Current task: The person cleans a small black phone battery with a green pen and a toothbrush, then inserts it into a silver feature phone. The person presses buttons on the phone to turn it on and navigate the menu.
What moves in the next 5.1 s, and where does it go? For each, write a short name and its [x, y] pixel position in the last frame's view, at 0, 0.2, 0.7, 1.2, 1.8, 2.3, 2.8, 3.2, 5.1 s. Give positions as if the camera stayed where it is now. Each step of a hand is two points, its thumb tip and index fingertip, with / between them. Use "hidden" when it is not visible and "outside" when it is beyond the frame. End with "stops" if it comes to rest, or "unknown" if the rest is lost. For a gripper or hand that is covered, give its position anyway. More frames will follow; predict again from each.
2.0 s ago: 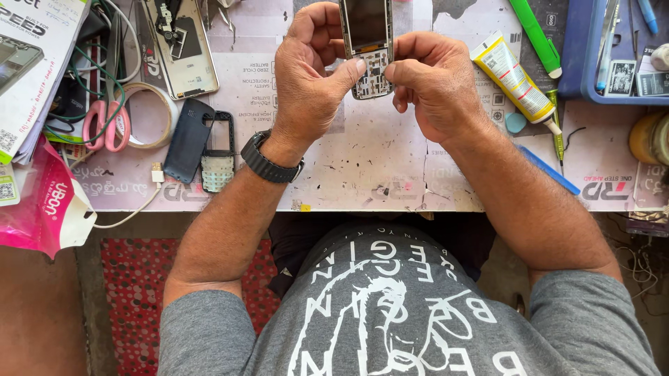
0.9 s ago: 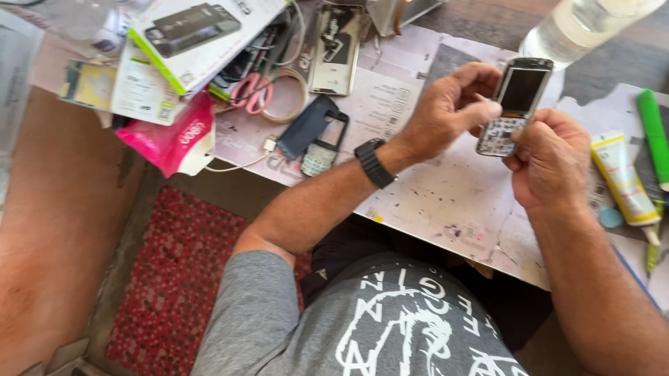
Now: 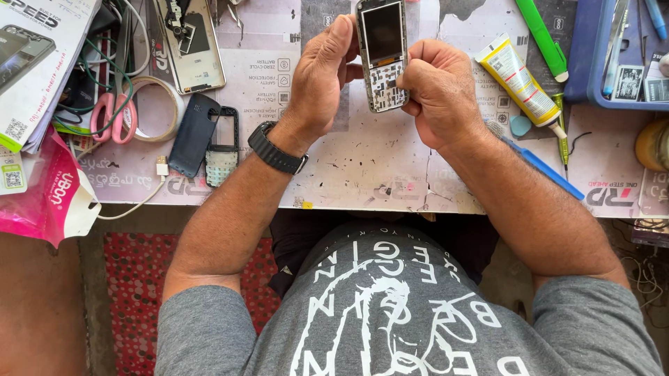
silver feature phone with exposed keypad: [384, 55] [383, 55] [376, 58] [376, 61] [374, 63] [363, 62] [355, 51] [350, 50] [369, 11]
left hand: [336, 25]/[380, 30] [334, 27]/[388, 22] [324, 18]/[393, 19] [334, 21]/[388, 19] [328, 23]/[388, 18] [313, 13]/[387, 15] [297, 7]/[380, 5] [295, 9]/[371, 2] outside
right hand: [401, 76]/[402, 69] [401, 76]/[401, 71] [395, 80]/[384, 65] [393, 83]/[373, 54] [392, 87]/[373, 64] [386, 90]/[381, 80] [374, 101]/[363, 71] [377, 93]/[366, 74] unknown

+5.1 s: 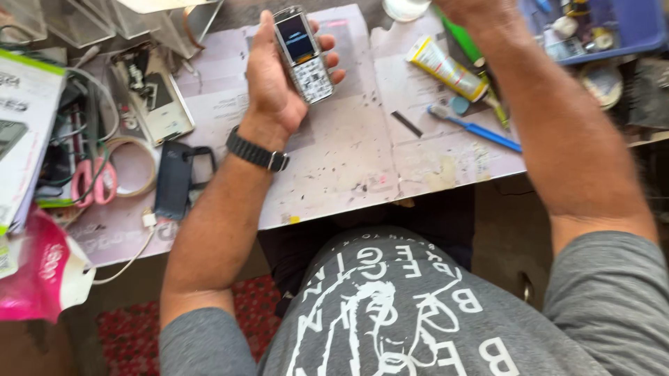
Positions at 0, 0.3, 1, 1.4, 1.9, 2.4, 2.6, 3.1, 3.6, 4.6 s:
silver feature phone with exposed keypad: [302, 54] [307, 52] [307, 39] [314, 38] [310, 31] [309, 31] [324, 32] [333, 49] [334, 54] [344, 66]
left hand: [257, 19]/[312, 28] [260, 10]/[314, 23] outside/[315, 1] [253, 2]/[325, 5] [250, 2]/outside [285, 25]/outside [309, 51]/[324, 4] [316, 75]/[329, 23] [323, 77]/[328, 32] [331, 87]/[334, 38]

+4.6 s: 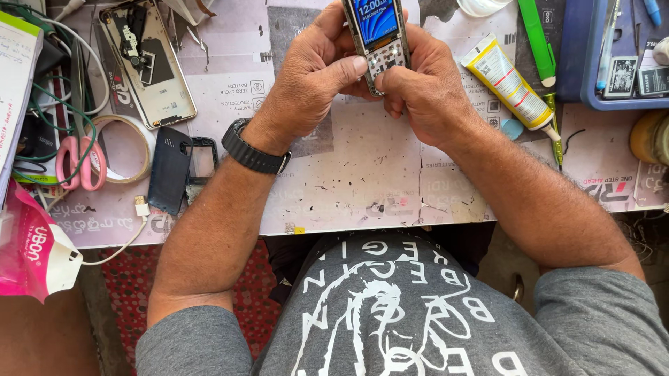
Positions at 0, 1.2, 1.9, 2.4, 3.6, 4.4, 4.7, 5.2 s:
left hand: [358, 65]/outside [363, 69]/[374, 15] [351, 65]/[366, 8] stops
right hand: [384, 83]/[370, 54] [388, 86]/[370, 60] [391, 79]/[366, 59] [386, 77]/[367, 59] [398, 75]/[367, 65] [401, 69]/[372, 68] [393, 89]/[363, 60] [383, 88]/[363, 56]

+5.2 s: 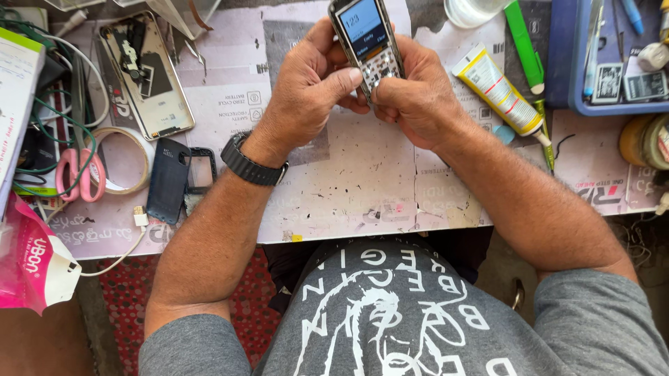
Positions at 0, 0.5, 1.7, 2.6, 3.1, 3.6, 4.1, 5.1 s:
right hand: [379, 93]/[359, 61] [385, 89]/[359, 65] [392, 82]/[354, 63] [385, 93]/[354, 65] [376, 99]/[349, 54] [377, 98]/[352, 52] [369, 85]/[353, 53] [384, 90]/[357, 62]

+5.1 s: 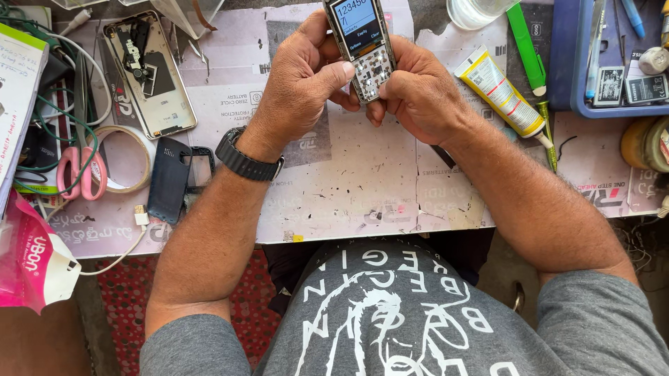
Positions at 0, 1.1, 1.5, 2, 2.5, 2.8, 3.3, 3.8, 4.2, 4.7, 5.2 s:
silver feature phone with exposed keypad: [363, 46] [358, 39] [358, 32] [360, 30] [360, 36] [360, 31] [360, 29] [364, 37] [363, 30] [358, 36] [360, 31]
right hand: [385, 91]/[358, 64] [392, 79]/[356, 60] [389, 80]/[359, 65] [385, 76]/[355, 49] [390, 77]/[354, 56] [387, 79]/[356, 59] [388, 89]/[356, 53] [376, 90]/[356, 43] [371, 85]/[356, 48] [388, 90]/[354, 52] [382, 83]/[356, 50]

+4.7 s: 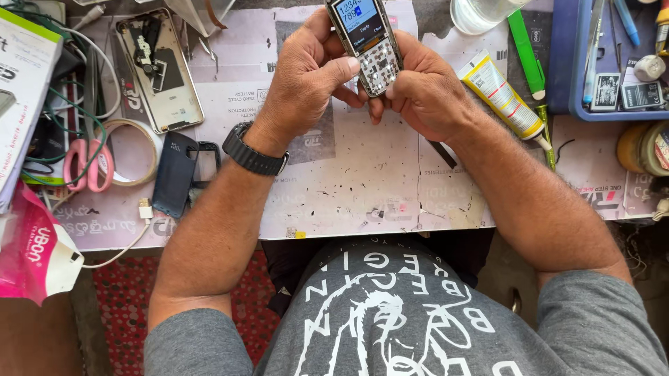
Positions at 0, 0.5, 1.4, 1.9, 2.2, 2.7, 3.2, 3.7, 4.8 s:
silver feature phone with exposed keypad: [367, 41] [369, 36] [365, 42] [363, 36] [367, 32] [367, 37] [370, 42] [372, 37] [388, 23]
left hand: [350, 63]/[361, 17] [352, 60]/[364, 13] [350, 62]/[362, 14] [349, 59]/[362, 14] [351, 63]/[363, 12] [352, 63]/[364, 14] [355, 68]/[367, 19] [358, 66]/[369, 14] [365, 52]/outside
right hand: [395, 94]/[362, 56] [389, 87]/[365, 54] [400, 89]/[362, 61] [398, 83]/[362, 61] [394, 78]/[365, 63] [400, 71]/[365, 62] [398, 67]/[365, 60] [398, 63]/[367, 58] [407, 54]/[370, 39]

